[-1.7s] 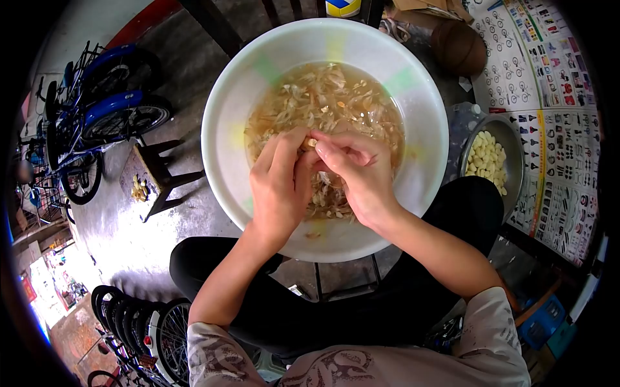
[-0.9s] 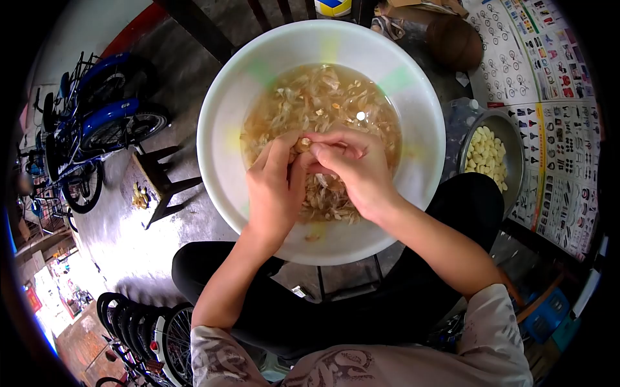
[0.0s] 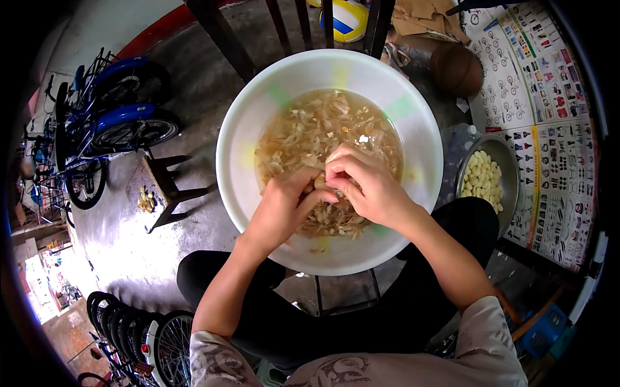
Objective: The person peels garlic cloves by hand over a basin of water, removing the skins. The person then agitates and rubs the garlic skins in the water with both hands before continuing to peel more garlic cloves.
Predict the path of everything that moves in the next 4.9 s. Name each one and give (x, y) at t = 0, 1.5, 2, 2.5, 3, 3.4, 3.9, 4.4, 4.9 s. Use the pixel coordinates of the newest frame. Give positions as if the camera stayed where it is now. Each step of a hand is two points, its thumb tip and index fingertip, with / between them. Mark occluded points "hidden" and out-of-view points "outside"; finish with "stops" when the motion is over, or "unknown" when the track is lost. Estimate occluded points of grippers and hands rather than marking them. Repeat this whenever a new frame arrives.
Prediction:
garlic clove: (320, 182) (311, 160) (323, 171) (324, 169) (327, 165) (317, 165) (307, 160) (319, 164) (327, 180)
left hand: (331, 196)/(319, 184) (305, 161)/(315, 162) (318, 181)/(321, 163) (313, 168)/(315, 152) (326, 176)/(320, 146) (322, 172)/(321, 160) (311, 162)/(316, 170) (315, 170)/(329, 181) (330, 185)/(331, 192)
right hand: (331, 183)/(331, 175) (340, 171)/(336, 158) (333, 168)/(328, 154) (332, 164)/(331, 148) (337, 163)/(337, 148) (332, 175)/(332, 156) (331, 178)/(333, 155) (339, 164)/(335, 150) (341, 177)/(342, 165)

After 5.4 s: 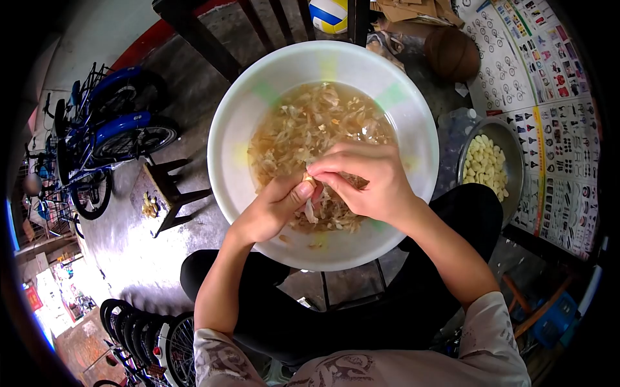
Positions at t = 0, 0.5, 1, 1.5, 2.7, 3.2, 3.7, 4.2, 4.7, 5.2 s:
garlic clove: (309, 180) (314, 184) (311, 183) (311, 182) (312, 176) (292, 158) (298, 159) (307, 166) (313, 170) (313, 169)
left hand: (311, 182)/(320, 193) (316, 188)/(325, 201) (305, 177)/(321, 200) (307, 177)/(320, 200) (310, 174)/(323, 194) (285, 154)/(301, 158) (288, 152)/(304, 152) (309, 172)/(303, 160) (311, 178)/(309, 166) (311, 179)/(306, 165)
right hand: (320, 173)/(318, 171) (324, 172)/(315, 165) (322, 174)/(313, 167) (322, 175)/(318, 170) (324, 168)/(316, 153) (316, 189)/(307, 173) (311, 166)/(310, 158) (321, 163)/(319, 159) (327, 172)/(327, 167) (325, 169)/(324, 160)

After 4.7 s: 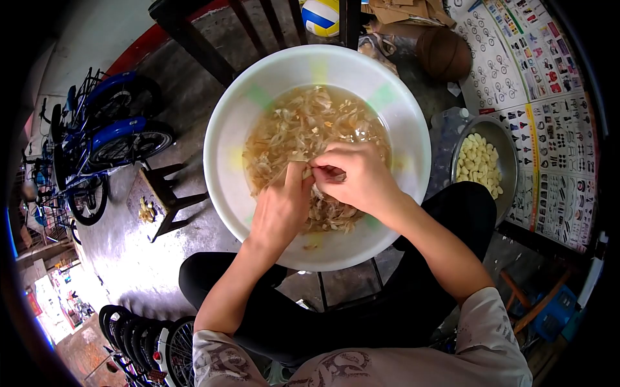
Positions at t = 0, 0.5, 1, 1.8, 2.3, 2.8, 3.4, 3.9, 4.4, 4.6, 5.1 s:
garlic clove: (307, 172) (307, 171) (304, 168) (292, 162) (304, 169) (318, 176) (310, 169) (312, 173) (292, 169) (282, 174) (321, 177)
left hand: (305, 180)/(303, 168) (305, 181)/(300, 167) (302, 173)/(300, 159) (283, 161)/(299, 160) (286, 164)/(306, 163) (315, 182)/(314, 172) (308, 175)/(310, 169) (318, 181)/(311, 167) (278, 164)/(302, 159) (258, 170)/(291, 161) (310, 175)/(331, 180)
right hand: (320, 173)/(321, 169) (318, 170)/(317, 161) (318, 163)/(318, 160) (311, 175)/(312, 172) (314, 171)/(310, 144) (332, 168)/(328, 128) (328, 168)/(325, 134) (325, 172)/(325, 138) (316, 197)/(308, 166) (312, 214)/(307, 199) (327, 171)/(323, 155)

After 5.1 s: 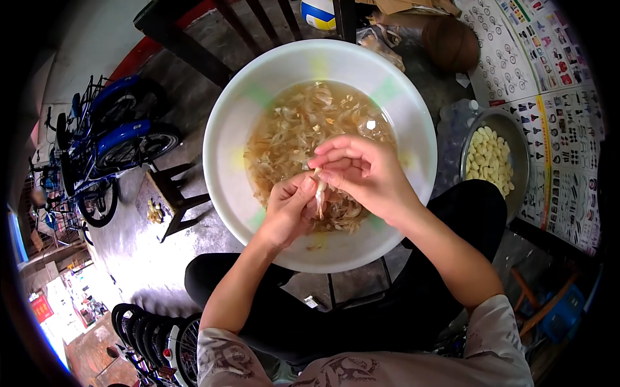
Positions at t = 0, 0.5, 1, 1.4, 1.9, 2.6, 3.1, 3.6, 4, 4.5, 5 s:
garlic clove: (318, 180) (313, 181) (313, 186) (308, 186) (305, 189) (299, 182) (291, 175) (272, 166) (288, 172) (295, 176) (268, 158)
left hand: (307, 177)/(330, 181) (321, 191)/(329, 182) (321, 199)/(324, 184) (320, 197)/(316, 179) (316, 202)/(314, 181) (301, 192)/(315, 180) (287, 179)/(310, 172) (254, 168)/(288, 158) (284, 172)/(297, 155) (303, 183)/(298, 168) (265, 158)/(277, 157)
right hand: (323, 174)/(319, 157) (322, 175)/(320, 159) (323, 177)/(315, 162) (315, 180)/(305, 163) (311, 186)/(303, 165) (316, 185)/(307, 174) (315, 188)/(313, 184) (304, 195)/(299, 175) (302, 179)/(301, 168) (310, 183)/(311, 176) (319, 178)/(320, 175)

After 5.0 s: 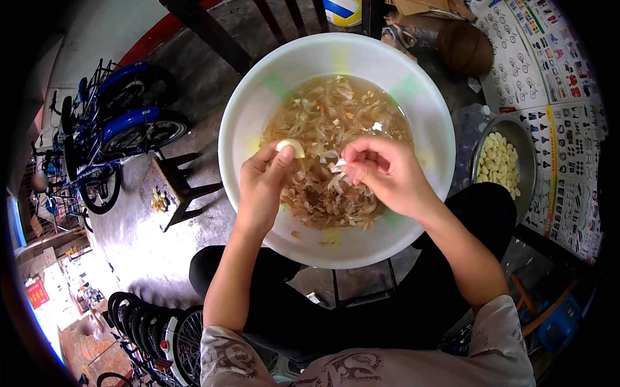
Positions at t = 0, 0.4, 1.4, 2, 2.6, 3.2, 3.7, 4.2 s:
garlic clove: (291, 148) (302, 157) (305, 169) (297, 155) (269, 130) (305, 143) hidden hidden
left hand: (288, 148)/(299, 148) (304, 154)/(311, 153) (310, 179)/(305, 170) (300, 160)/(302, 156) (261, 128)/(278, 128) (291, 138)/(305, 146) (300, 148)/(307, 148) (303, 140)/(313, 151)
right hand: (344, 171)/(346, 168) (342, 147)/(342, 139) (319, 168)/(311, 161) (320, 159)/(320, 158) (356, 153)/(356, 153) (310, 156)/(297, 135) (333, 150)/(330, 147) (347, 149)/(349, 144)

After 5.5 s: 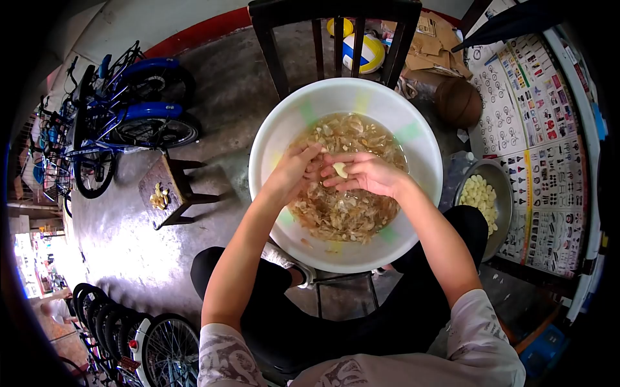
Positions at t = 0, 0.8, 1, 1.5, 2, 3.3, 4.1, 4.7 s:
garlic clove: hidden hidden hidden (308, 153) hidden (332, 160) (338, 165) (337, 162)
left hand: (316, 144)/(321, 150) (316, 139)/(322, 137) (326, 143)/(330, 143) (328, 157)/(326, 158) (325, 176)/(320, 173) (329, 163)/(334, 157) (333, 167)/(339, 164) (339, 170)/(338, 149)
right hand: (346, 171)/(327, 164) (352, 173)/(351, 169) (378, 173)/(368, 167) (503, 205)/(508, 193) (364, 153)/(360, 146) (343, 160)/(339, 153) (345, 161)/(344, 158) (348, 154)/(343, 156)

